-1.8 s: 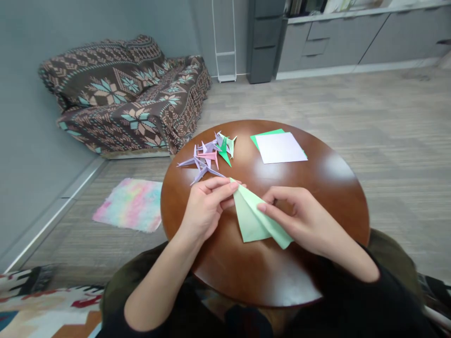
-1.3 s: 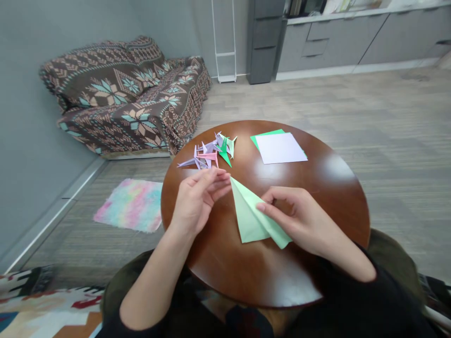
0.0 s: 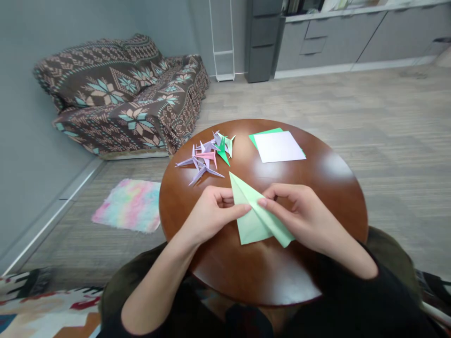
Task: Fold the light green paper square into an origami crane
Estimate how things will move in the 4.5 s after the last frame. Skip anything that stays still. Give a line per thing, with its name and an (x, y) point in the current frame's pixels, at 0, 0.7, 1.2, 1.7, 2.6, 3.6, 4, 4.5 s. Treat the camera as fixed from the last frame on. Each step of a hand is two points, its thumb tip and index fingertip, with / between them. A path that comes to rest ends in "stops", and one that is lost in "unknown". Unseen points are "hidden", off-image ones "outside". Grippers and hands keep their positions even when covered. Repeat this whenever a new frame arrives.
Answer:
light green origami paper: (255, 214) (253, 214) (258, 227) (262, 232) (262, 207) (251, 202) (245, 191) (241, 184)
left hand: (255, 208)/(258, 204) (256, 213)/(254, 211) (251, 219)/(250, 219) (236, 206)/(237, 205) (252, 195)/(251, 186) (235, 183)/(237, 180) (221, 173)/(227, 174) (219, 174)/(225, 172)
right hand: (259, 201)/(266, 216) (253, 212)/(260, 218) (255, 219)/(264, 227) (256, 224)/(268, 232) (255, 204)/(260, 212) (273, 177)/(278, 174) (267, 181)/(276, 184) (264, 185)/(275, 186)

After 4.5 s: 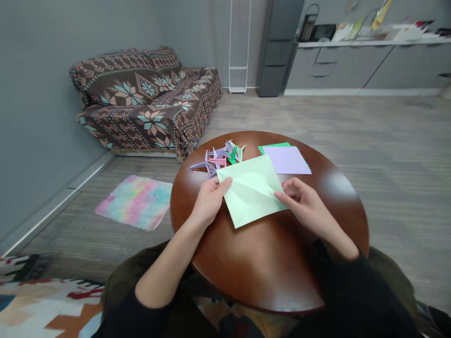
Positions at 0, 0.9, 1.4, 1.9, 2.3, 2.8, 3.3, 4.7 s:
light green origami paper: (253, 190) (261, 184) (256, 182) (260, 187) (261, 206) (263, 194) (272, 214) (273, 223)
left hand: (235, 178)/(238, 177) (235, 179)/(233, 169) (241, 183)/(241, 178) (245, 189)/(237, 189) (252, 199)/(249, 183) (255, 199)/(253, 184) (266, 216)/(255, 197) (258, 213)/(247, 197)
right hand: (275, 193)/(284, 195) (288, 182)/(290, 177) (282, 189)/(287, 189) (272, 201)/(272, 191) (271, 201)/(267, 194) (285, 191)/(292, 197) (302, 222)/(302, 223) (299, 233)/(295, 223)

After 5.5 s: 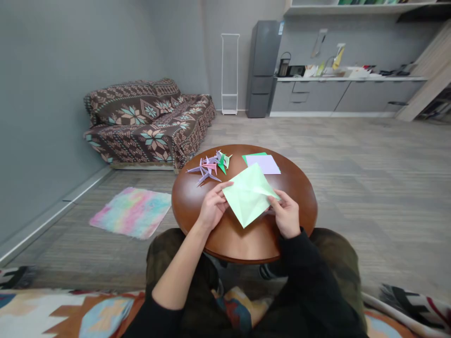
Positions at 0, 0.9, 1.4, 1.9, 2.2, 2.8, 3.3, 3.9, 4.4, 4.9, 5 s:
light green origami paper: (249, 193) (248, 206) (248, 210) (249, 200) (251, 199) (249, 209) (251, 200) (252, 199) (247, 205) (240, 203) (242, 200)
left hand: (228, 200)/(232, 185) (239, 198)/(235, 200) (246, 205)/(243, 205) (245, 205)/(243, 195) (245, 206)/(242, 193) (245, 206)/(244, 195) (247, 209)/(244, 191) (242, 202)/(236, 190) (243, 204)/(238, 190) (239, 199)/(236, 189) (238, 197)/(239, 189)
right hand: (268, 196)/(268, 191) (262, 204)/(261, 204) (257, 205)/(258, 207) (254, 203)/(253, 206) (260, 202)/(256, 203) (254, 204)/(253, 203) (263, 199)/(267, 190) (264, 199)/(271, 203) (256, 206)/(264, 211) (250, 211)/(252, 207) (252, 209)/(251, 206)

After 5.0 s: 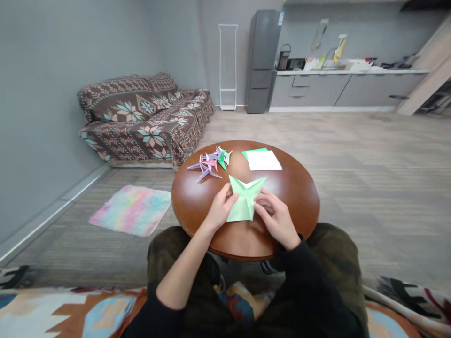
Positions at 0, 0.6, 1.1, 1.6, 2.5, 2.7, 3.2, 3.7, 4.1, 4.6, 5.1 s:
light green origami paper: (244, 197) (252, 204) (252, 202) (246, 199) (246, 193) (245, 192) (250, 202) (250, 197) (247, 195) (249, 194) (251, 202)
left hand: (240, 194)/(241, 186) (245, 199)/(245, 193) (244, 197)/(241, 194) (237, 193)/(232, 183) (243, 196)/(240, 187) (240, 194)/(239, 186) (247, 203)/(248, 186) (247, 203)/(248, 187) (248, 202)/(245, 181) (250, 206)/(251, 191) (251, 205)/(253, 193)
right hand: (255, 206)/(254, 203) (265, 199)/(262, 203) (260, 203)/(269, 201) (255, 215)/(255, 200) (261, 209)/(252, 204) (256, 210)/(252, 204) (257, 206)/(261, 201) (255, 205)/(255, 197) (256, 205)/(249, 197) (255, 207)/(247, 201) (253, 206)/(250, 206)

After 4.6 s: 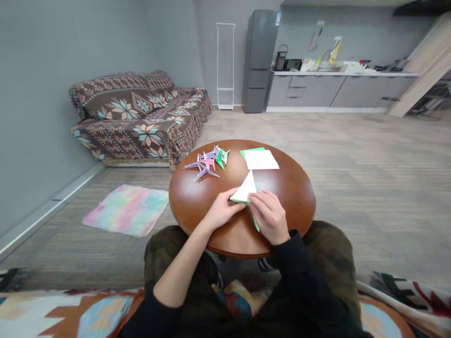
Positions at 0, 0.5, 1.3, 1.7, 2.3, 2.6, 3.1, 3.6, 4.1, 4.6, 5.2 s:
light green origami paper: (247, 192) (249, 200) (244, 217) (243, 215) (243, 220) (249, 223) (249, 222) (246, 221) (248, 222) (249, 226) (245, 223)
left hand: (248, 204)/(249, 190) (249, 203)/(251, 191) (248, 202)/(249, 206) (247, 200)/(241, 199) (244, 196)/(241, 198) (248, 203)/(249, 205) (247, 202)/(250, 204) (246, 201)/(249, 203) (249, 205)/(249, 203) (249, 207)/(246, 204) (245, 202)/(245, 201)
right hand: (253, 205)/(245, 200) (251, 204)/(248, 204) (250, 201)/(249, 199) (253, 199)/(252, 200) (253, 203)/(253, 205) (257, 205)/(259, 206) (256, 205)/(257, 206) (250, 202)/(251, 207) (250, 203)/(253, 205) (248, 202)/(250, 207) (246, 201)/(247, 204)

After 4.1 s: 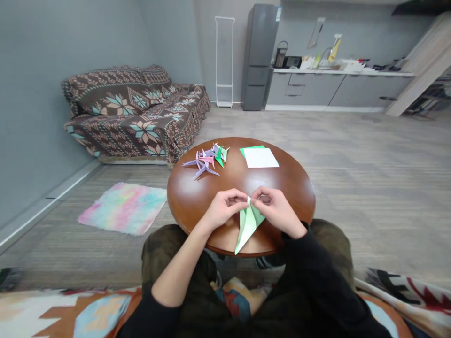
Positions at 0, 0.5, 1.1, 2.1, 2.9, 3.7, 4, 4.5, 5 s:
light green origami paper: (249, 222) (249, 225) (245, 222) (257, 197) (256, 188) (256, 176) (255, 175) (259, 173) (259, 174)
left hand: (249, 204)/(249, 202) (249, 206)/(247, 202) (246, 201)/(246, 200) (223, 185)/(227, 178) (263, 180)/(261, 181) (262, 171)/(259, 173) (263, 169)/(259, 170) (264, 168)/(259, 160) (265, 170)/(256, 169)
right hand: (251, 202)/(254, 204) (248, 201)/(251, 205) (247, 199)/(248, 203) (269, 192)/(268, 193) (263, 181)/(262, 178) (265, 162)/(266, 164) (261, 166)/(263, 169) (267, 164)/(267, 166) (263, 167)/(264, 169)

